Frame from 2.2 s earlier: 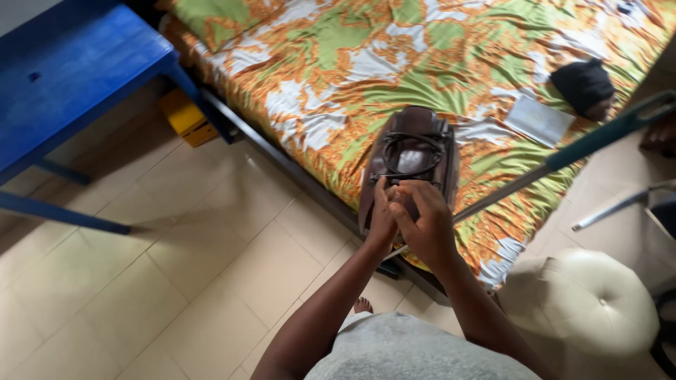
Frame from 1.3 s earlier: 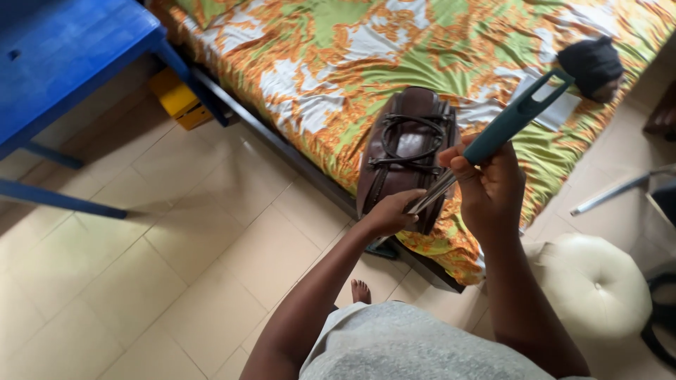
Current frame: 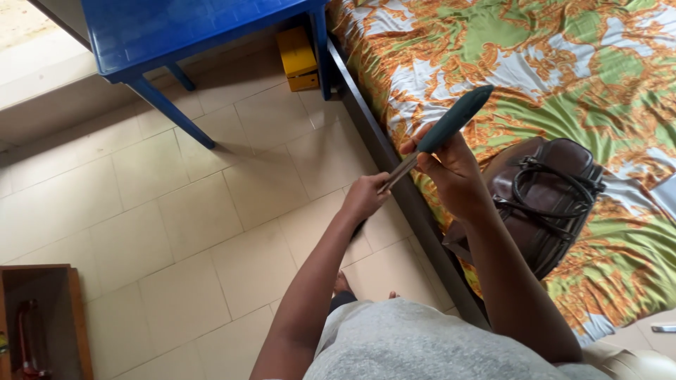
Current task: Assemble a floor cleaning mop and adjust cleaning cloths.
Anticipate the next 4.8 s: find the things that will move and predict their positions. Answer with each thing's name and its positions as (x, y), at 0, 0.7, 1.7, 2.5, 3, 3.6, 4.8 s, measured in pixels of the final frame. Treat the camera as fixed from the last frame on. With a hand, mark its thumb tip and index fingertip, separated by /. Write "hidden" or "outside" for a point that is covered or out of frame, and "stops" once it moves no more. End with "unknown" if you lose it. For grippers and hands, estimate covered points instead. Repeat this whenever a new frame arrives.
long metal-pole floor brush with teal handle: (402, 169) (354, 156) (344, 146) (347, 97) (335, 82) (317, 66) (305, 29)
left hand: (389, 193)/(389, 183) (353, 177)/(345, 170) (347, 166)/(348, 157) (357, 135)/(355, 130) (344, 115)/(343, 110) (310, 101)/(311, 96) (321, 68)/(321, 63)
right hand: (421, 154)/(422, 140) (362, 128)/(364, 122) (337, 123)/(340, 117) (322, 44)/(333, 41) (316, 31)/(322, 30) (324, 14)/(321, 15) outside

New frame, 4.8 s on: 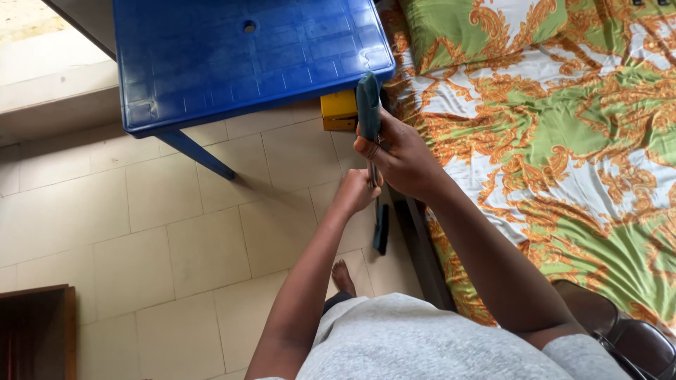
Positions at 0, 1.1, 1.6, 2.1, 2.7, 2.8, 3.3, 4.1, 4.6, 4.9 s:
long metal-pole floor brush with teal handle: (373, 172) (329, 143) (327, 141) (349, 85) (390, 54) (388, 56) (363, 53) (336, 43) (311, 65) (279, 79)
left hand: (377, 189)/(377, 183) (341, 168)/(341, 160) (338, 159)/(339, 156) (342, 123)/(344, 121) (388, 95)/(389, 92) (387, 94)/(388, 90) (361, 92)/(363, 89) (336, 93)/(329, 92) (325, 103)/(326, 101) (292, 114)/(292, 111)
right hand: (355, 144)/(362, 137) (304, 108)/(310, 99) (300, 116)/(304, 106) (357, 34)/(351, 21) outside (382, 4)/outside (361, 4)/outside outside (282, 22)/outside (255, 35)/(258, 21)

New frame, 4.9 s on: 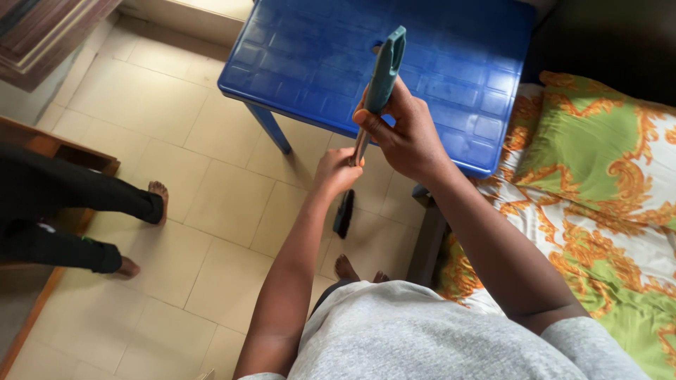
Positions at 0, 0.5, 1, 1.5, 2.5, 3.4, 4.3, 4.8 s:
long metal-pole floor brush with teal handle: (360, 145) (324, 131) (299, 129) (266, 160) (251, 134) (253, 146) (237, 97) (236, 91)
left hand: (356, 168)/(359, 164) (320, 147)/(323, 144) (302, 162)/(299, 161) (277, 196)/(280, 191) (269, 157)/(266, 151) (267, 168)/(270, 162) (272, 129)/(264, 112) (269, 113)/(267, 112)
right hand: (354, 116)/(366, 103) (320, 106)/(328, 93) (282, 92)/(298, 73) (224, 124)/(238, 100) (206, 97)/(215, 54) (217, 117)/(217, 88) (179, 36)/(188, 2) (188, 45)/(178, 8)

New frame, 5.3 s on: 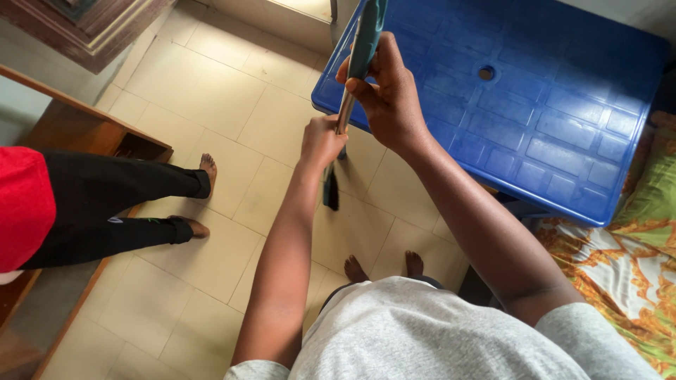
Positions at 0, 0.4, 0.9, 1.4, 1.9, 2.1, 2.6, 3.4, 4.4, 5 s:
long metal-pole floor brush with teal handle: (345, 111) (339, 110) (377, 117) (358, 99) (345, 83) (364, 78) (366, 101) (298, 87) (235, 81) (213, 66)
left hand: (342, 134)/(342, 131) (331, 134)/(331, 126) (370, 150)/(372, 148) (353, 122)/(355, 120) (323, 106)/(329, 102) (343, 104)/(348, 106) (360, 151)/(359, 145) (299, 105)/(301, 108) (248, 129)/(251, 127) (241, 97)/(240, 100)
right hand: (347, 82)/(356, 50) (346, 88)/(358, 49) (383, 66)/(406, 34) (362, 53)/(387, 29) (363, 59)/(384, 24) (383, 39)/outside (367, 39)/(402, 13) (281, 55)/(294, 29) (202, 29)/outside (164, 41)/(169, 8)

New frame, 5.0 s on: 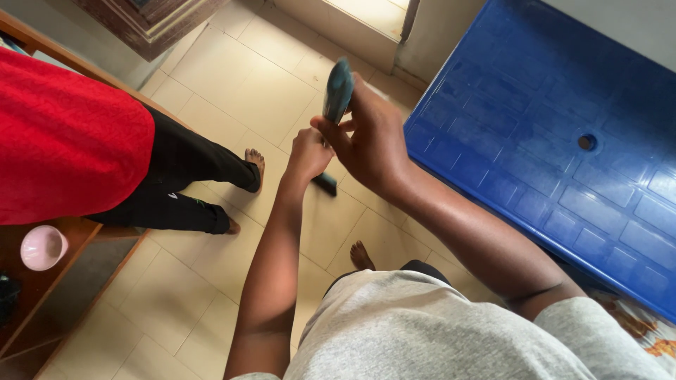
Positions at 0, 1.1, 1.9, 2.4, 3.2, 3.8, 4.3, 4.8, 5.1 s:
long metal-pole floor brush with teal handle: (331, 125) (382, 88) (394, 43) (399, 22) outside (430, 1) outside outside outside
left hand: (336, 143)/(332, 145) (379, 137)/(368, 130) (392, 79)/(386, 72) (392, 49)/(387, 53) (426, 59)/(414, 55) (419, 48)/(411, 43) (388, 22)/(388, 11) (382, 12)/(378, 3) (384, 27)/(376, 21)
right hand: (314, 119)/(332, 88) (392, 32)/(410, 3) outside outside outside outside outside outside outside

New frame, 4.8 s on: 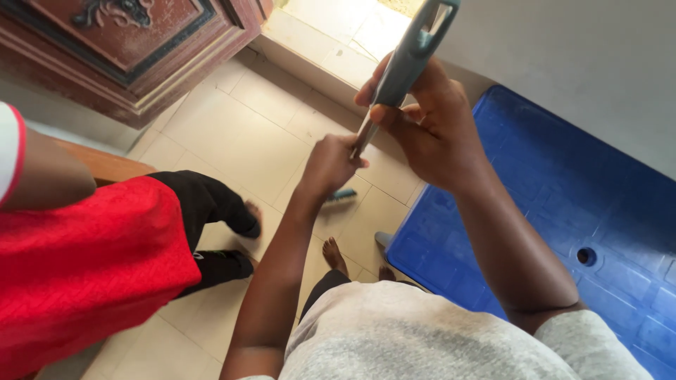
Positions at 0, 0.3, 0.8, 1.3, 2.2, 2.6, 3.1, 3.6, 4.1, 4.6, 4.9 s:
long metal-pole floor brush with teal handle: (365, 131) (364, 136) (379, 128) (406, 173) (319, 309) (246, 378) outside outside outside outside outside
left hand: (367, 164)/(363, 152) (370, 173)/(362, 164) (377, 142)/(376, 132) (395, 178)/(396, 161) (326, 275)/(319, 276) (258, 337)/(255, 327) outside outside outside outside outside
right hand: (371, 105)/(376, 76) (360, 101)/(368, 75) (386, 118)/(395, 97) (433, 192)/(441, 179) outside/(308, 370) outside outside outside outside outside outside

